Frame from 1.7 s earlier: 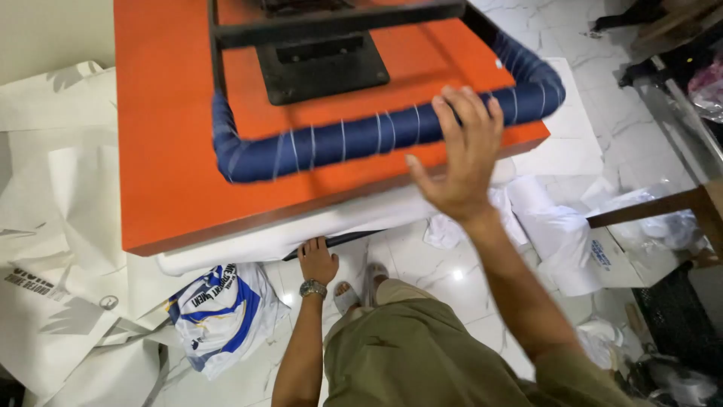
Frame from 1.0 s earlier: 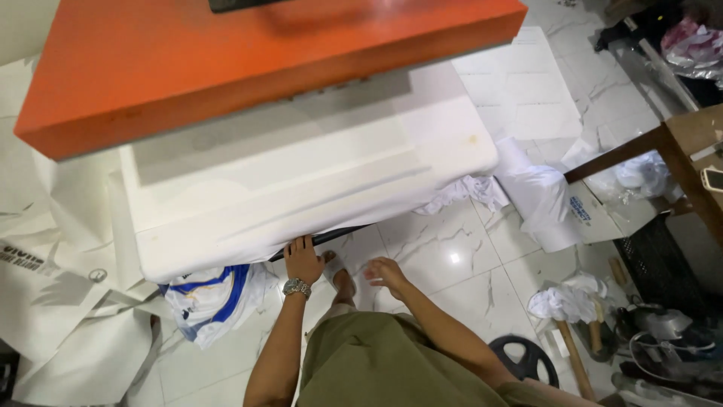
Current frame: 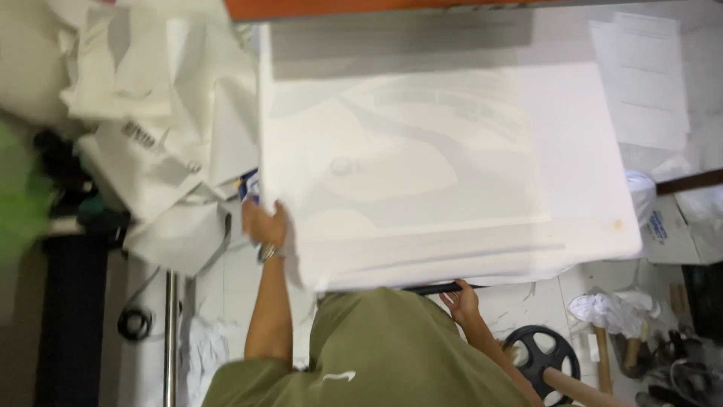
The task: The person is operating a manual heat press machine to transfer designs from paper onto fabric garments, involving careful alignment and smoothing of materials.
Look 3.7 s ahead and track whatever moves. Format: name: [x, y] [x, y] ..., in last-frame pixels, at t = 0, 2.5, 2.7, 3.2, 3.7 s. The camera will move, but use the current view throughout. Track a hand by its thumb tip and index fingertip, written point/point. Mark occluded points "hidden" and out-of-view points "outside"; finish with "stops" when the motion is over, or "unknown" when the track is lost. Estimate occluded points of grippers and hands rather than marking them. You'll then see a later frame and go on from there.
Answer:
white transfer paper with faint jersey design: [401, 153] [120, 121] [153, 158] stops
left hand: [276, 198]/[246, 195] [181, 41]/[163, 22] [317, 171]/[310, 173] [425, 305]/[427, 290] [437, 307]/[429, 274]
right hand: [456, 277]/[455, 281] [443, 302]/[439, 306] [438, 311]/[434, 313] [460, 333]/[453, 331] [482, 388]/[476, 383]

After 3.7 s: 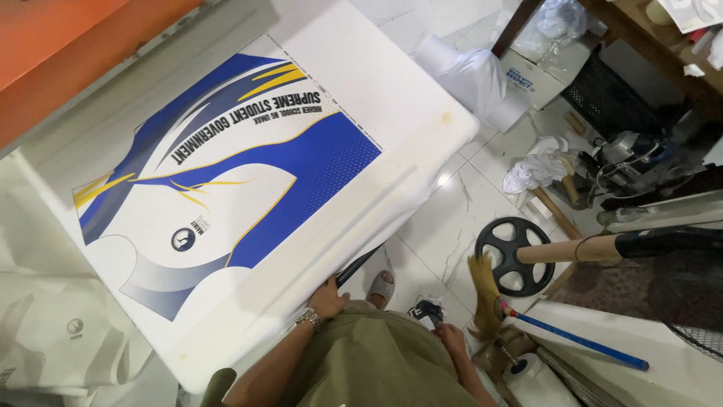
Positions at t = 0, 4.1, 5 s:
left hand: [352, 292]/[333, 268] [341, 283]/[340, 284] [346, 277]/[340, 284]
right hand: [439, 326]/[436, 324] [483, 187]/[485, 192] [418, 231]/[413, 237]

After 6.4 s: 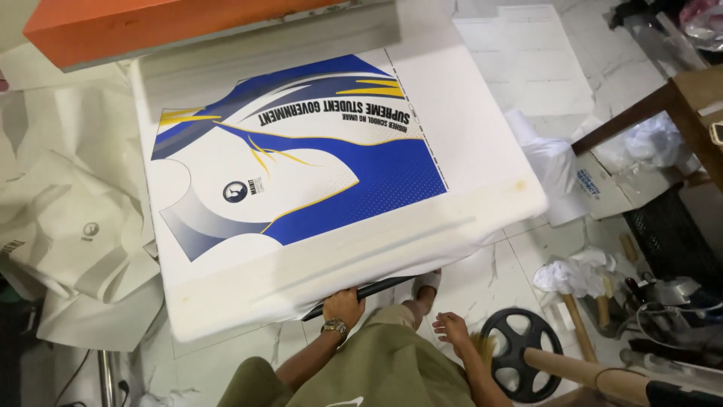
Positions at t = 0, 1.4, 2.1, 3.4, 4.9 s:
left hand: [364, 298]/[354, 295] [363, 300]/[353, 298] [361, 300]/[353, 299] [361, 300]/[350, 300] [187, 296]/[184, 286]
right hand: [438, 310]/[434, 317] [431, 317]/[428, 321] [430, 316]/[429, 320] [432, 317]/[429, 320] [388, 294]/[386, 274]

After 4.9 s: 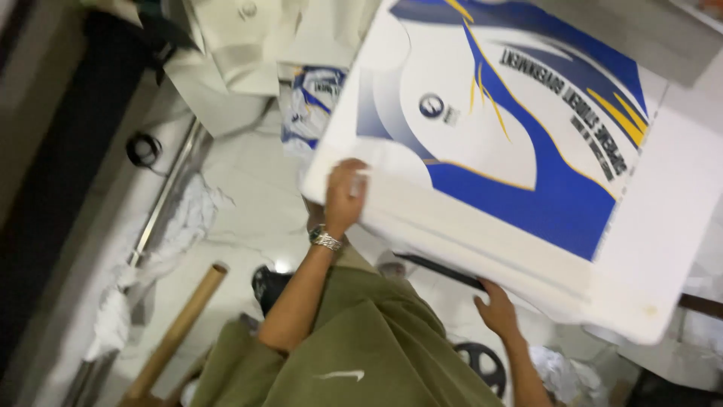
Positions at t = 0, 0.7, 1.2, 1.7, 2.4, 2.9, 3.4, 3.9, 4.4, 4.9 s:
long white fabric with blue and yellow jersey prints: [508, 119] [482, 99] [387, 66] [385, 81] [357, 100] [333, 89] [348, 58] [487, 127] [533, 126] [552, 134]
left hand: [364, 181]/[367, 172] [320, 115]/[333, 123] [214, 81]/[225, 83] [259, 107]/[270, 102] [272, 117]/[285, 120] [256, 114]/[261, 117] [336, 68]/[334, 55] [361, 99]/[352, 74] [472, 225]/[478, 198] [475, 226]/[478, 201]
right hand: [472, 295]/[479, 277] outside unknown

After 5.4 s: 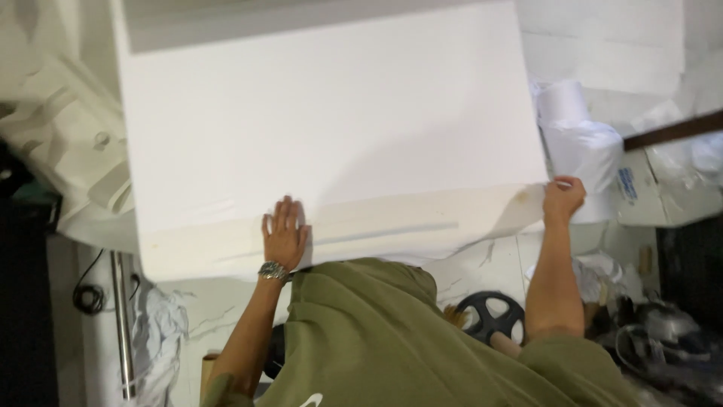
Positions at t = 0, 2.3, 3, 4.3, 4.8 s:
long white fabric with blue and yellow jersey prints: [333, 113] [363, 95] stops
transfer paper with blue wing design: hidden outside outside outside [100, 273]
left hand: [306, 227]/[296, 204] outside outside outside unknown
right hand: [552, 183]/[554, 176] [73, 295]/[72, 295] unknown

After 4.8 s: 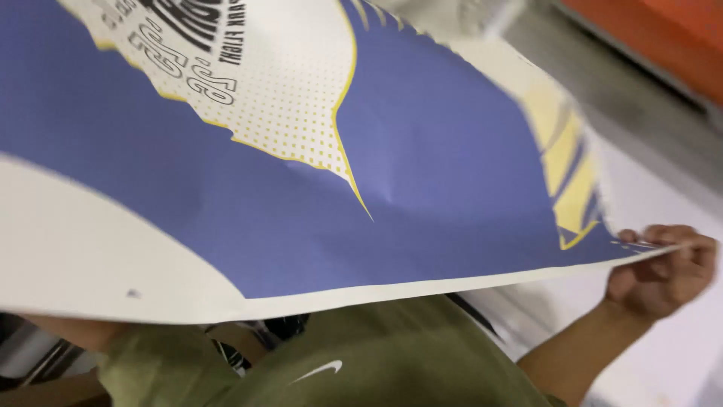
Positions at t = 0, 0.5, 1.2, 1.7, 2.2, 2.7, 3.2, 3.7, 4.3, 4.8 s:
transfer paper with blue wing design: [316, 158] [439, 196] [467, 159] [482, 151] [477, 158] [472, 162] [466, 171] [456, 170] [462, 164] [466, 160]
right hand: [684, 257]/[682, 255] outside [544, 218]/[555, 202] [512, 187]/[524, 170] [513, 183]/[528, 167] [548, 254]/[564, 244] [541, 260]/[557, 250] [536, 263]/[565, 260] [547, 269]/[572, 268] [548, 270]/[571, 269]

